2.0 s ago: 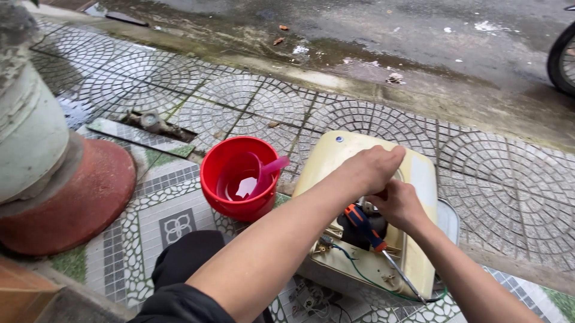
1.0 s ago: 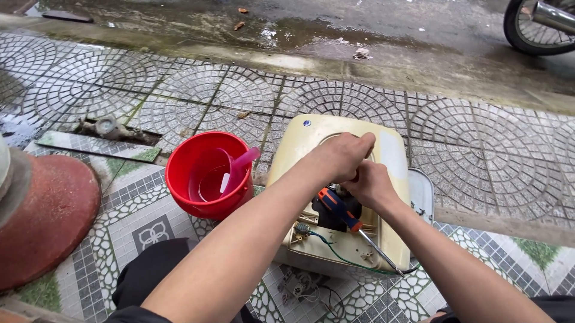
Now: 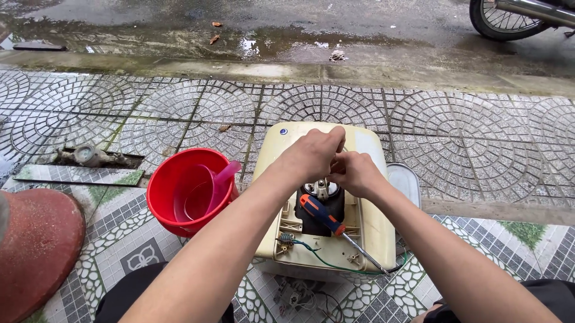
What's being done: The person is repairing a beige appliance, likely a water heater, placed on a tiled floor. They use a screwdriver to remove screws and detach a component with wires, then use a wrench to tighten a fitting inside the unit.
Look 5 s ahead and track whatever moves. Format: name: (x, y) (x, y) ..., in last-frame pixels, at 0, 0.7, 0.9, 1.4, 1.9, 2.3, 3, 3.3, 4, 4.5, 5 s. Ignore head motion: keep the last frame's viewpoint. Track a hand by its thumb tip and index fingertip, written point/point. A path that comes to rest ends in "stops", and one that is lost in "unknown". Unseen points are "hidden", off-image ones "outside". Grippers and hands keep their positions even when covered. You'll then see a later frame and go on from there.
right hand: (327, 178)/(327, 171) (335, 176)/(335, 184) (335, 176)/(332, 182) (330, 176)/(328, 177) (329, 179)/(329, 179) (329, 176)/(329, 177) (323, 178)/(323, 176) stops

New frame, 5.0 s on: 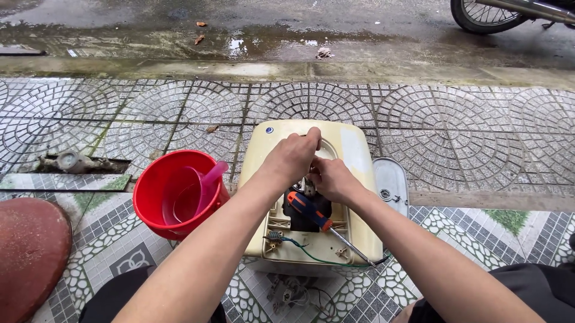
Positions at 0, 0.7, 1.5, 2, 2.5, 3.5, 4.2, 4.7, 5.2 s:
thin metal hand tool: hidden hidden hidden hidden hidden (313, 172) (310, 165) (303, 158) (297, 157)
left hand: (310, 156)/(311, 149) (308, 160)/(313, 151) (309, 161)/(317, 153) (311, 159)/(317, 151) (312, 156)/(310, 150) (315, 160)/(313, 150) (312, 159)/(314, 151) (305, 151)/(306, 142) (300, 151)/(300, 140)
right hand: (311, 174)/(308, 172) (311, 173)/(307, 172) (311, 175)/(309, 173) (313, 174)/(312, 176) (315, 173)/(312, 174) (305, 184)/(305, 168) (303, 187)/(310, 172) (308, 181)/(312, 178) (310, 180)/(313, 176)

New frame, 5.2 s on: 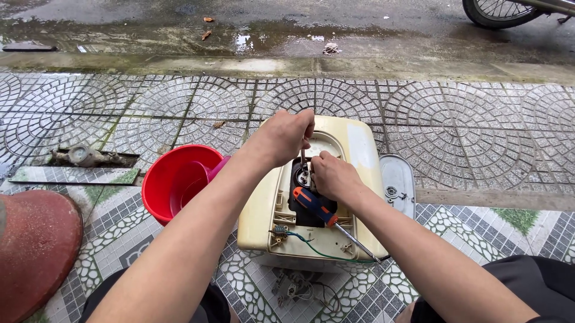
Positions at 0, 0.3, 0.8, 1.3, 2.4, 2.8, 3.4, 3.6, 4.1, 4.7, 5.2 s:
thin metal hand tool: (303, 153) (305, 153) (308, 162) hidden (301, 138) (309, 144) (312, 161) (312, 160) (309, 162) (313, 161) (311, 146)
left hand: (306, 147)/(306, 136) (307, 147)/(307, 137) (312, 150)/(312, 143) (320, 154)/(322, 148) (313, 149)/(304, 140) (315, 152)/(312, 142) (316, 163)/(317, 147) (314, 160)/(314, 145) (310, 161)/(310, 149) (315, 160)/(317, 148) (313, 142)/(313, 129)
right hand: (315, 176)/(319, 172) (314, 176)/(319, 172) (307, 172)/(312, 168) (312, 170)/(317, 173) (319, 194)/(308, 164) (316, 200)/(309, 165) (309, 197)/(307, 168) (309, 197)/(310, 169) (309, 197)/(308, 167) (310, 197)/(311, 170) (309, 178)/(313, 174)

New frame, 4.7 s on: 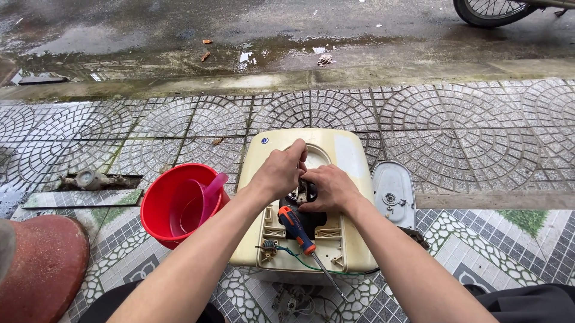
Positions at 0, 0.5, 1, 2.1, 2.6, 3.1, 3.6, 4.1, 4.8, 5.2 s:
thin metal hand tool: (299, 174) (295, 160) (293, 165) (288, 165) (285, 159) (277, 160) (275, 163) (278, 163) (303, 177) (305, 174)
left hand: (302, 173)/(303, 162) (297, 156)/(295, 143) (294, 158)/(292, 147) (289, 158)/(287, 147) (288, 150)/(286, 138) (280, 150)/(279, 138) (277, 153)/(276, 140) (280, 152)/(279, 139) (304, 172)/(304, 161) (310, 171)/(307, 158)
right hand: (301, 209)/(302, 182) (300, 190)/(304, 187) (300, 190)/(305, 187) (299, 188)/(305, 187) (306, 187)/(309, 187) (308, 185)/(311, 184) (309, 186)/(312, 184) (308, 189)/(310, 185) (302, 208)/(306, 181) (301, 210)/(310, 187)

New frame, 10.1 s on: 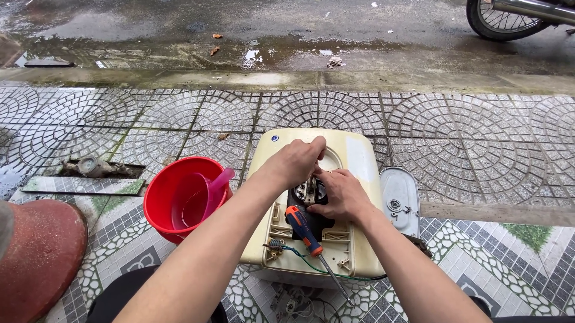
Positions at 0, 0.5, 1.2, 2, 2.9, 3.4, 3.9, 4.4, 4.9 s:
thin metal hand tool: (314, 175) (315, 161) (308, 161) (314, 177) (314, 180) (314, 180) (315, 176) (314, 180) (314, 174)
left hand: (317, 172)/(315, 158) (324, 153)/(315, 141) (316, 149)/(307, 136) (323, 171)/(317, 159) (318, 174)/(318, 163) (323, 175)/(319, 162) (327, 169)/(321, 156) (320, 171)/(319, 162) (324, 161)/(318, 150)
right hand: (307, 212)/(316, 183) (306, 201)/(317, 185) (311, 191)/(314, 189) (303, 208)/(317, 178) (305, 207)/(315, 179) (306, 207)/(317, 182) (304, 209)/(319, 187) (304, 208)/(316, 182) (307, 195)/(318, 187)

